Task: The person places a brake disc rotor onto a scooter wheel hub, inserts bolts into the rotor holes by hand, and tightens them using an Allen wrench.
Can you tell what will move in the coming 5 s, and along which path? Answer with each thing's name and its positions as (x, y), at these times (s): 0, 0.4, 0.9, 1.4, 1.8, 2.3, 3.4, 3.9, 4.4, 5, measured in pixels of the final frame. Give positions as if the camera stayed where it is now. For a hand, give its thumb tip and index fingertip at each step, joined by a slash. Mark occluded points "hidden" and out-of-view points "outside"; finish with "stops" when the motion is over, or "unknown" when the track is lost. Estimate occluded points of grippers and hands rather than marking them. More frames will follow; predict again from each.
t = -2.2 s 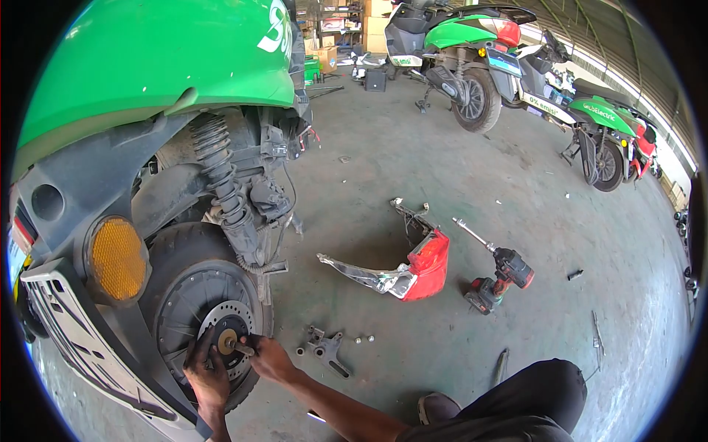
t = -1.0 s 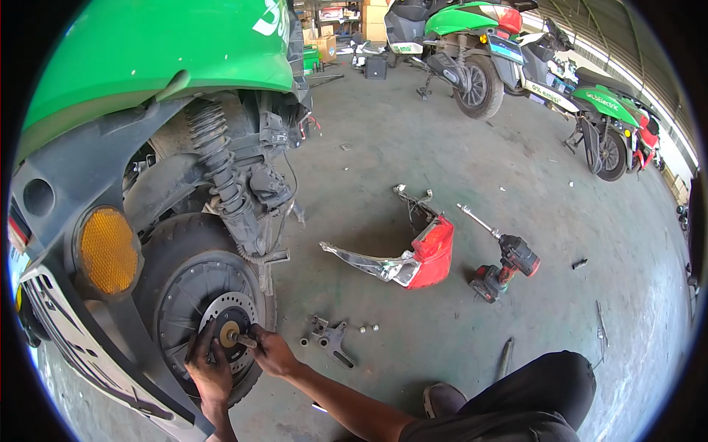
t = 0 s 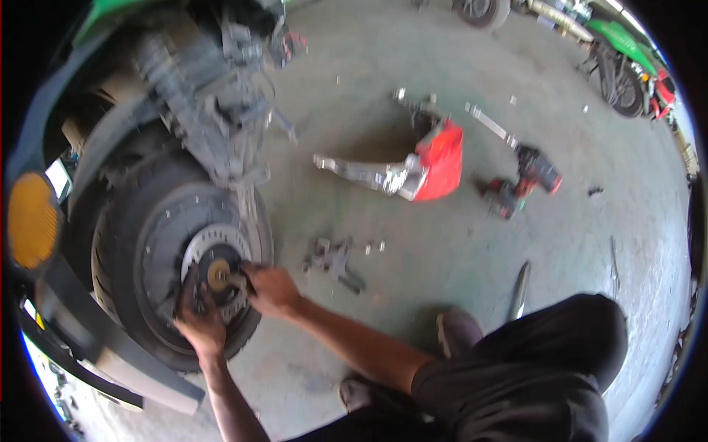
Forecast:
small silver bolt: (382, 246) (382, 246) (382, 246) (283, 253) (219, 257) (214, 258) (212, 260) (211, 257) hidden hidden
right hand: (240, 278)/(245, 273) (321, 255)/(327, 251) (384, 252)/(385, 243) (292, 258)/(292, 251) (226, 264)/(228, 254) (220, 260)/(219, 253) (213, 260)/(217, 259) (220, 257)/(225, 258) (212, 250)/(226, 260) (217, 251)/(226, 249)

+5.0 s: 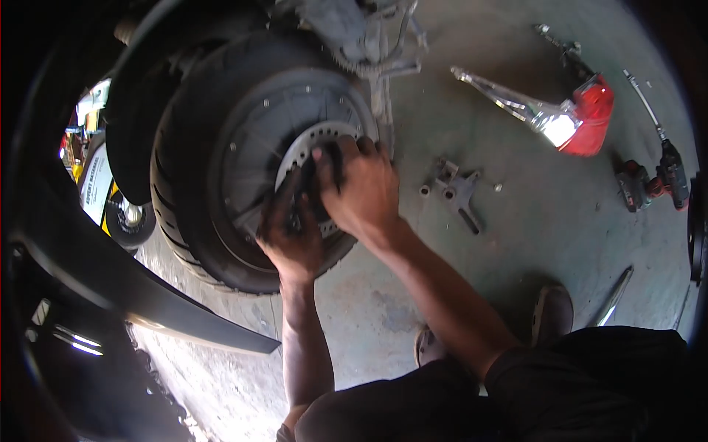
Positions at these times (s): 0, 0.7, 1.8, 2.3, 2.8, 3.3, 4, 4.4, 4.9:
small silver bolt: (498, 187) (498, 187) (498, 187) (498, 186) (392, 216) (318, 224) (311, 209) (308, 218) (308, 215)
left hand: (299, 196)/(296, 172) (302, 197)/(296, 174) (307, 193)/(300, 170) (302, 195)/(298, 170) (302, 195)/(299, 170) (297, 209)/(272, 192) (295, 210)/(273, 191) (289, 218)/(271, 197) (286, 220)/(268, 194)
right hand: (330, 154)/(342, 153) (328, 158)/(344, 149) (502, 202)/(511, 188) (498, 197)/(505, 185) (400, 226)/(397, 213) (326, 227)/(325, 215) (320, 222)/(320, 202) (320, 222)/(317, 207) (320, 219)/(324, 194)

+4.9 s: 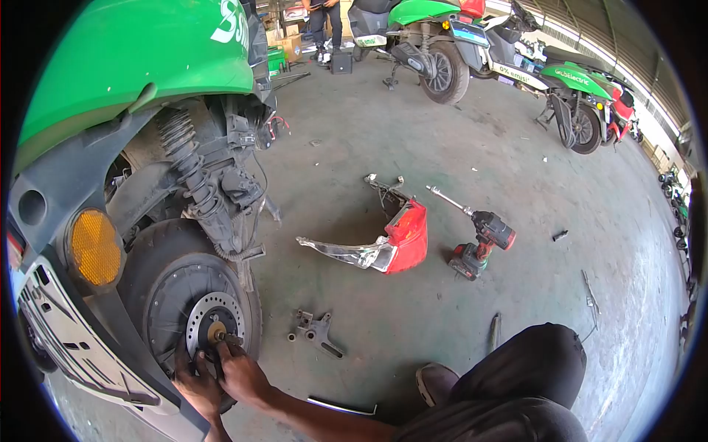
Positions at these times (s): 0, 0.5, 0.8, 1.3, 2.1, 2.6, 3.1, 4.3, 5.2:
silver L-shaped Allen wrench: (343, 409) (343, 409) (343, 409) (343, 409) (343, 409) (343, 409) (343, 409) (258, 323) (260, 327)
left hand: (197, 355)/(183, 336) (197, 356)/(183, 336) (197, 356)/(183, 338) (197, 357)/(184, 337) (197, 356)/(181, 338) (198, 355)/(184, 338) (261, 391)/(240, 386) (248, 320)/(257, 317) (246, 322)/(252, 319)
right hand: (218, 356)/(218, 338) (213, 354)/(219, 348) (210, 350)/(219, 352) (217, 358)/(218, 344) (211, 353)/(218, 357) (210, 344)/(211, 349) (402, 374)/(394, 374) (286, 337)/(284, 326) (294, 354)/(284, 319)

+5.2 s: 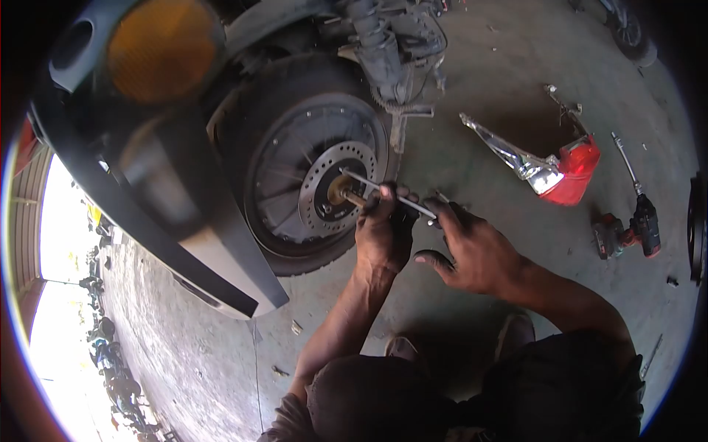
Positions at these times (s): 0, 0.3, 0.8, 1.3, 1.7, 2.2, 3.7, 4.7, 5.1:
right hand: (427, 248)/(434, 202) (449, 235)/(435, 203) (427, 249)/(430, 216) (429, 238)/(446, 210) (414, 251)/(434, 215) (426, 227)/(439, 221) (414, 258)/(432, 228) (421, 255)/(428, 214) (420, 211)/(428, 208)

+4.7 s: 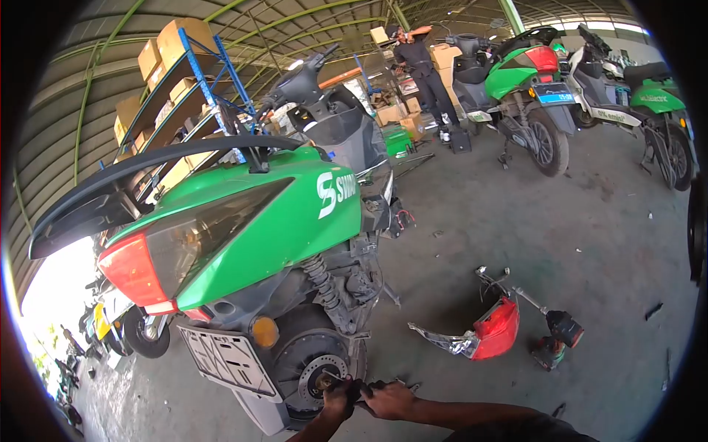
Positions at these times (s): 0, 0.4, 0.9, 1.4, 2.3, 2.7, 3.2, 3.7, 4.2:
silver L-shaped Allen wrench: (346, 382) (352, 383) (349, 384) (350, 390) (349, 393) (346, 384) (342, 382) (341, 380) (336, 400)
left hand: (348, 378)/(357, 383) (355, 381)/(358, 380) (355, 381)/(354, 380) (356, 389)/(357, 380) (317, 419)/(314, 412) (306, 398)/(300, 395) (306, 397)/(302, 398) (308, 404)/(301, 404) (329, 395)/(337, 395)
right hand: (361, 405)/(367, 387) (361, 386)/(370, 385) (358, 394)/(374, 391) (371, 406)/(374, 394) (355, 396)/(360, 402) (362, 402)/(368, 398) (355, 391)/(360, 394) (360, 387)/(350, 392) (357, 415)/(355, 406)

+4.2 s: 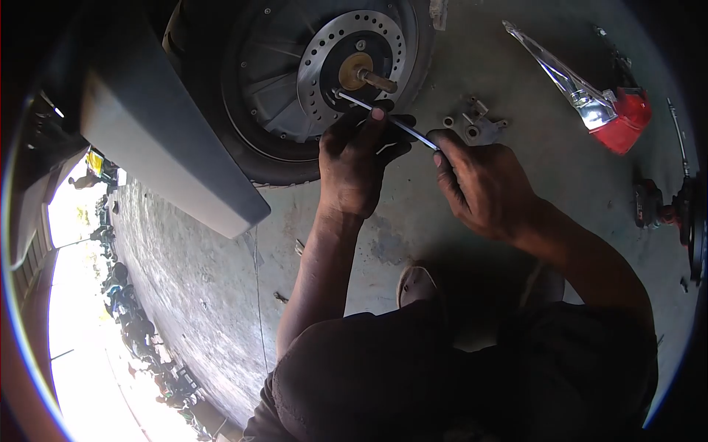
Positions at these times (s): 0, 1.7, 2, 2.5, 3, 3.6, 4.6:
silver L-shaped Allen wrench: (393, 120) (376, 134) (374, 144) stops
small silver bolt: (337, 94) (324, 99) (329, 108) (325, 102) stops
left hand: (376, 107)/(390, 109) (355, 129)/(379, 127) (325, 147)/(342, 135) (357, 125)/(360, 120) (363, 122)/(369, 119) (356, 119)/(359, 114) (354, 116)/(366, 115)
right hand: (439, 170)/(438, 144) (430, 208)/(425, 161) (417, 209)/(418, 192) (430, 208)/(451, 188) (414, 219)/(434, 186) (419, 203)/(437, 202) (425, 190)/(447, 179)

